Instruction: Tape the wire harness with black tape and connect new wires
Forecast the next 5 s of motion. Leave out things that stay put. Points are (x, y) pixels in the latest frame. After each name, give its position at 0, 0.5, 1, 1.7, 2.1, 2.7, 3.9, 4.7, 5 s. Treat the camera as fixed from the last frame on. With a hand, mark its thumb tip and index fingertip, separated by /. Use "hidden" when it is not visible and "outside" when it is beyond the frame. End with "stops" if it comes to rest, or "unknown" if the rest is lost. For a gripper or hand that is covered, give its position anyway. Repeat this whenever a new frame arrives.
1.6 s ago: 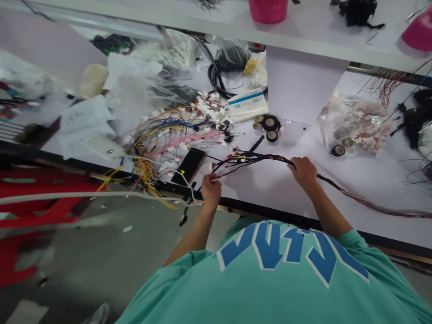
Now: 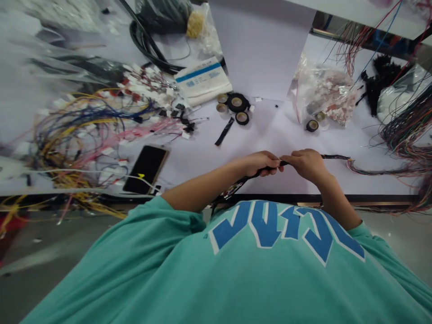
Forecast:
black-taped wire harness: (321, 157) (317, 154) (302, 150) (296, 150) (296, 151) (296, 149) (292, 146) stops
small black tape roll: (313, 125) (313, 125) (311, 126) (285, 162) (281, 167) (279, 169) (267, 150) (280, 162) (274, 166)
left hand: (281, 165)/(282, 171) (281, 165)/(281, 170) (277, 163)/(281, 168) (272, 159)/(276, 164) (274, 157)/(275, 165) (277, 163)/(273, 164) (269, 164)/(272, 162) (267, 161)/(274, 158) (277, 157)/(272, 159)
right hand: (291, 160)/(279, 160) (283, 163)/(278, 164) (311, 133)/(310, 127) (288, 164)/(291, 176) (281, 167)/(284, 178) (280, 168)/(282, 179) (271, 158)/(269, 159) (276, 167)/(276, 158) (272, 164)/(270, 169)

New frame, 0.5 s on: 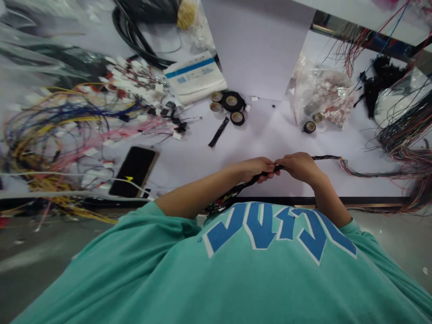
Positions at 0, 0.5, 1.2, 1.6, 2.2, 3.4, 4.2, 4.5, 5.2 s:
black-taped wire harness: (314, 158) (299, 153) (293, 153) (293, 154) (293, 152) (289, 148) (287, 146) stops
small black tape roll: (309, 127) (309, 127) (281, 167) (277, 171) (275, 173) (264, 152) (276, 165) (270, 169) (278, 147)
left hand: (277, 168)/(277, 174) (274, 166)/(277, 171) (269, 161)/(272, 167) (271, 160)/(271, 168) (273, 166)/(269, 168) (266, 167)/(269, 165) (263, 163)/(271, 160) (273, 160)/(269, 161) (271, 154)/(266, 156)
right hand: (280, 166)/(274, 167) (308, 134)/(307, 128) (284, 168)/(287, 180) (277, 171)/(280, 182) (276, 172)/(278, 182) (268, 161)/(265, 160) (272, 170)/(273, 160) (268, 166)/(266, 171) (259, 172)/(254, 174)

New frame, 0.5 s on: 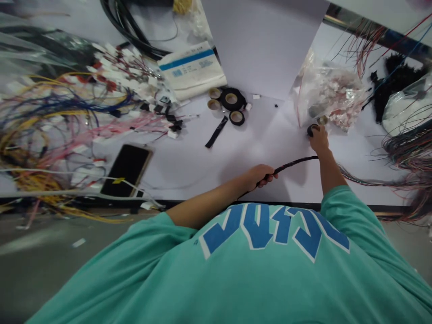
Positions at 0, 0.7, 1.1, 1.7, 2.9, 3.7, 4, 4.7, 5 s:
black-taped wire harness: (300, 160) (294, 160) (294, 161) (295, 159) (291, 153) (288, 151) stops
small black tape roll: (313, 131) (281, 179) (276, 181) (274, 182) (263, 157) (276, 171) (270, 174) (279, 151) (283, 142)
left hand: (273, 172)/(276, 178) (268, 167)/(271, 173) (270, 166)/(270, 176) (272, 172)/(268, 174) (265, 173)/(268, 170) (262, 168)/(270, 164) (273, 165)/(268, 165) (271, 158)/(265, 158) (264, 160)/(266, 158)
right hand: (311, 137)/(311, 131) (284, 178)/(287, 189) (277, 179)/(279, 190) (275, 179)/(276, 189) (267, 165)/(264, 164) (271, 175)/(272, 165) (268, 170)/(265, 175) (258, 178)/(252, 178) (282, 142)/(283, 127)

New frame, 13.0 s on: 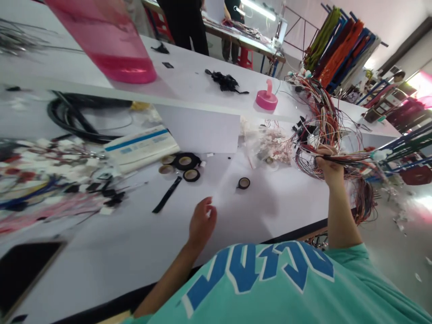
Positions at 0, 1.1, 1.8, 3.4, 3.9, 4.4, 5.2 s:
loose multicolored wire bundle with connectors: (324, 157) (328, 156) (328, 155) (295, 191) (289, 195) (283, 192) (276, 198)
left hand: (213, 208)/(211, 199) (318, 141)/(319, 138) (315, 139)/(317, 135) (235, 185)/(254, 185) (215, 199)/(211, 211) unknown
right hand: (316, 158)/(318, 156) (326, 158)/(327, 157) (341, 148)/(342, 152) unknown

